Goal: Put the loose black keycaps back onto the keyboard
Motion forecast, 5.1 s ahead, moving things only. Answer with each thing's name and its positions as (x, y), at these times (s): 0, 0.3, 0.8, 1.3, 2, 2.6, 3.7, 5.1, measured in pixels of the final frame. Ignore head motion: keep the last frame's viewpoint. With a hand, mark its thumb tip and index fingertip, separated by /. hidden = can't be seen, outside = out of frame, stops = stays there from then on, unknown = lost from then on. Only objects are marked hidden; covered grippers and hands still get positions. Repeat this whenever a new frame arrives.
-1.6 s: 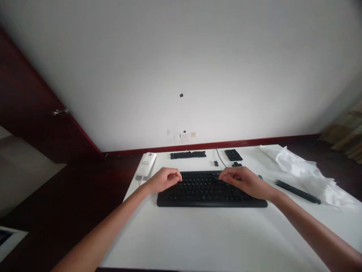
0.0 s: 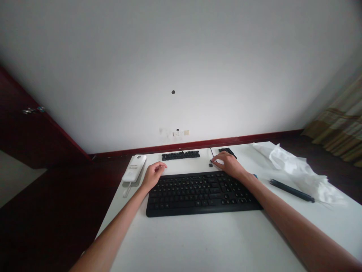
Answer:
black keycap: (212, 161) (217, 159) (224, 161) (229, 184) (226, 184) (226, 181) hidden hidden
right hand: (214, 161)/(212, 161) (219, 159)/(216, 156) (226, 164)/(223, 159) (231, 184)/(228, 182) (230, 184)/(226, 184) (231, 184)/(226, 180) (242, 193)/(225, 183) (214, 163)/(211, 162)

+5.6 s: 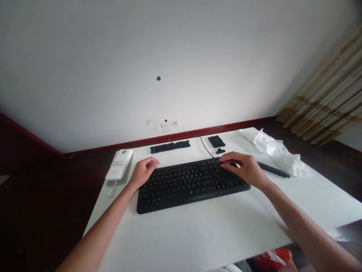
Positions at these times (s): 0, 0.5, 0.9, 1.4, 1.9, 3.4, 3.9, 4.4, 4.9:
black keycap: (221, 162) (227, 175) (221, 175) (220, 176) (220, 176) hidden hidden hidden hidden
right hand: (222, 165)/(220, 161) (230, 175)/(227, 176) (224, 175)/(220, 174) (224, 176)/(219, 175) (225, 177)/(218, 176) (222, 178)/(217, 170) (220, 173)/(217, 171) (224, 161)/(219, 158) (223, 151)/(216, 144)

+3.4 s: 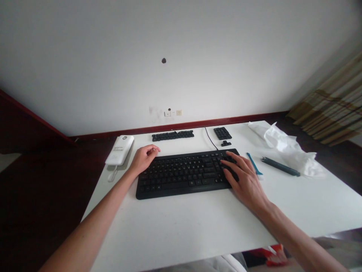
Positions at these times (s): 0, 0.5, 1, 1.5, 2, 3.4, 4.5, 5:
right hand: (226, 171)/(220, 162) (224, 166)/(221, 164) (229, 153)/(224, 151) (229, 143)/(221, 136) (229, 144)/(221, 137) (229, 144)/(222, 137) (226, 180)/(214, 171) (224, 180)/(215, 175)

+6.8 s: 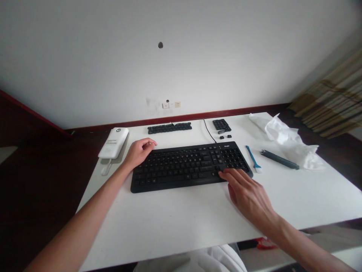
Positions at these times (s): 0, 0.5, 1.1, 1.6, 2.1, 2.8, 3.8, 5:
black keycap: (220, 175) (226, 174) (223, 171) (220, 168) (219, 167) (207, 156) (183, 163) (183, 167)
left hand: (154, 145)/(156, 146) (154, 144)/(156, 147) (154, 144)/(156, 147) (154, 144)/(156, 147) (154, 145)/(156, 147) (154, 145)/(158, 144) (183, 166)/(184, 161) (183, 173)/(185, 170)
right hand: (233, 182)/(221, 174) (229, 181)/(224, 172) (227, 178)/(220, 165) (224, 171)/(219, 169) (220, 170)/(219, 167) (208, 157)/(205, 155) (186, 165)/(186, 162) (184, 170)/(182, 166)

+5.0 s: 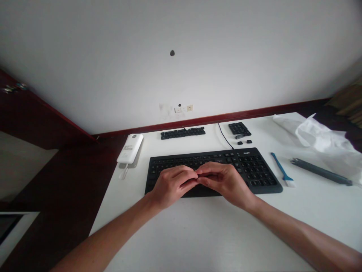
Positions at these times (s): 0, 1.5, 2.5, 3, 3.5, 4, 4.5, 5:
black keycap: (197, 177) (204, 165) (237, 178) (235, 179) (236, 179) (236, 178) hidden hidden
left hand: (196, 182)/(199, 180) (162, 150)/(165, 151) stops
right hand: (198, 181)/(195, 175) (205, 166)/(203, 163) (242, 179)/(237, 179) (240, 180)/(233, 179) (242, 179)/(232, 180) (241, 179)/(231, 179) (245, 189)/(232, 180) (245, 188)/(233, 180)

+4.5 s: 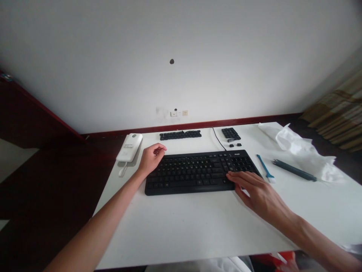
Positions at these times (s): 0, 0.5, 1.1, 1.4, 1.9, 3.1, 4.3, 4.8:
black keycap: (231, 145) (231, 145) (231, 145) (231, 145) (230, 144) (218, 164) (221, 162) (228, 181)
right hand: (237, 184)/(225, 177) (237, 183)/(226, 177) (233, 144)/(229, 142) (233, 145)/(229, 144) (229, 144)/(227, 145) (215, 168)/(213, 167) (220, 164)/(214, 162) (231, 184)/(225, 179)

